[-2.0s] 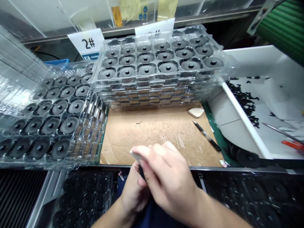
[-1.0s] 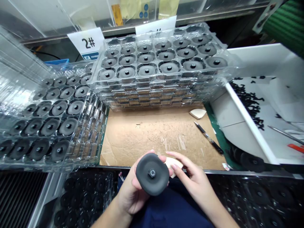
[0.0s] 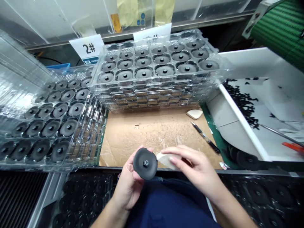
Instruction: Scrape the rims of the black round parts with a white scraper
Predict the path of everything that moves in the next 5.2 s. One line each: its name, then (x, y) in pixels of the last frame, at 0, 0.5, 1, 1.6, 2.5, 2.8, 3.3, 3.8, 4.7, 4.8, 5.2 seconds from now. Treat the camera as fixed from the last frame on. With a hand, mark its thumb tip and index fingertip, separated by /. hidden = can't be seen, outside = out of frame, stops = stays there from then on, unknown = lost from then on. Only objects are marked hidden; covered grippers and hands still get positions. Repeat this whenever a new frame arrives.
black round plastic part: (145, 163) (150, 161) (147, 164) (143, 170) (146, 171) (141, 169) (142, 172) (143, 176) (142, 168) stops
white wedge-shaped scraper: (167, 160) (174, 150) (145, 174) (170, 151) (149, 159) (172, 182) (175, 170) (173, 171) (155, 181) (160, 209) (175, 178)
left hand: (141, 170)/(142, 147) (146, 170)/(146, 146) (144, 172)/(149, 151) (138, 177)/(146, 153) (135, 177)/(147, 158) (134, 177)/(144, 151) (137, 177)/(146, 153) (141, 178)/(147, 155) (133, 179)/(144, 149) (131, 178)/(142, 149) (135, 178)/(144, 150)
right hand: (167, 159)/(159, 156) (173, 154)/(167, 140) (156, 176)/(141, 172) (172, 150)/(165, 144) (158, 164)/(144, 163) (172, 177)/(164, 175) (173, 165)/(167, 160) (172, 165)/(166, 161) (160, 177)/(148, 176) (166, 196)/(153, 200) (175, 172)/(168, 166)

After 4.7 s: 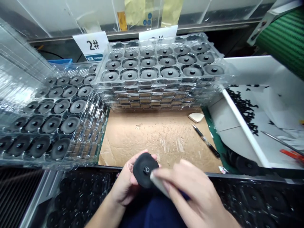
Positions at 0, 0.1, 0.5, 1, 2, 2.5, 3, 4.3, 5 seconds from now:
black round plastic part: (146, 170) (146, 168) (148, 170) (147, 172) (147, 161) (147, 168) (150, 178) (155, 196) (153, 175)
white wedge-shaped scraper: (160, 183) (164, 212) (178, 180) (177, 176) (141, 174) (160, 165) hidden hidden (151, 166)
left hand: (137, 181)/(147, 151) (135, 180)/(145, 150) (140, 180)/(147, 151) (146, 182)/(147, 152) (143, 174)/(146, 149) (141, 174)/(145, 151) (147, 171)/(160, 162) (158, 187)/(164, 174) (154, 189)/(150, 154)
right hand: (165, 180)/(152, 178) (170, 199)/(157, 202) (178, 174)/(171, 168) (179, 172)/(171, 164) (152, 182)/(139, 171) (166, 166)/(154, 160) (158, 165)/(141, 168) (162, 186)/(144, 186) (172, 175)/(155, 170)

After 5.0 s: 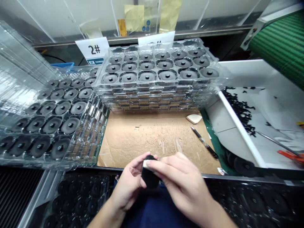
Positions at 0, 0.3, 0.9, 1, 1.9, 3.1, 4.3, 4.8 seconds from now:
black round plastic part: (150, 174) (148, 164) (153, 168) (145, 160) (140, 166) hidden (140, 167) (140, 170)
white wedge-shaped scraper: (148, 165) (155, 163) (157, 152) (147, 174) (139, 169) (133, 161) (137, 149) (134, 157)
left hand: (150, 187)/(148, 154) (146, 170)/(145, 149) (146, 167)/(146, 149) (146, 166)/(144, 150) (149, 166)/(153, 161) unknown
right hand: (168, 173)/(152, 168) (167, 169)/(156, 164) (165, 158)/(158, 143) (151, 171)/(139, 161) (149, 169)/(135, 174) (148, 165)/(134, 173) (147, 162)/(136, 153) (149, 159)/(134, 162)

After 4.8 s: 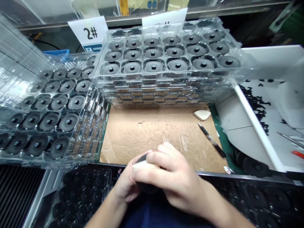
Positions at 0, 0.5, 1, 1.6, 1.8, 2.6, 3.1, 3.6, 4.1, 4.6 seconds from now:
black round plastic part: (147, 175) (147, 167) (148, 171) (131, 166) (138, 166) (143, 168) (155, 168) (155, 179) (156, 189) (160, 183)
white wedge-shaped scraper: (142, 167) (169, 143) (168, 163) (167, 163) (169, 158) (171, 146) stops
left hand: (152, 172)/(154, 154) (142, 170)/(150, 149) (139, 173)/(149, 152) (123, 179)/(128, 146) (125, 176)/(138, 145) (129, 173)/(143, 147) (162, 183)/(141, 150) (164, 201)/(141, 144) (164, 218)/(155, 146) (166, 214)/(153, 149)
right hand: (158, 165)/(141, 168) (168, 141)/(160, 139) (169, 162)/(162, 157) (169, 168)/(159, 161) (172, 158)/(166, 151) (182, 160)/(178, 152) (183, 168)/(177, 162) (166, 184)/(160, 175) (164, 198)/(160, 189) (169, 194)/(168, 192)

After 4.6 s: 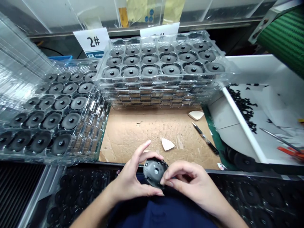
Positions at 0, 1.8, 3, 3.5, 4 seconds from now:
black round plastic part: hidden outside outside (282, 88) (198, 146)
right hand: (164, 182)/(163, 181) outside unknown

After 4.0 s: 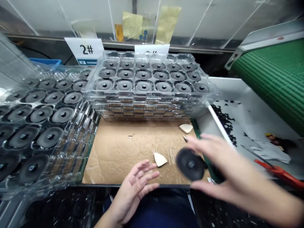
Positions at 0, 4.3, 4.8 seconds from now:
black round plastic part: (190, 164) (124, 225) (135, 174)
left hand: (146, 177)/(149, 162) outside (126, 178)/(132, 160)

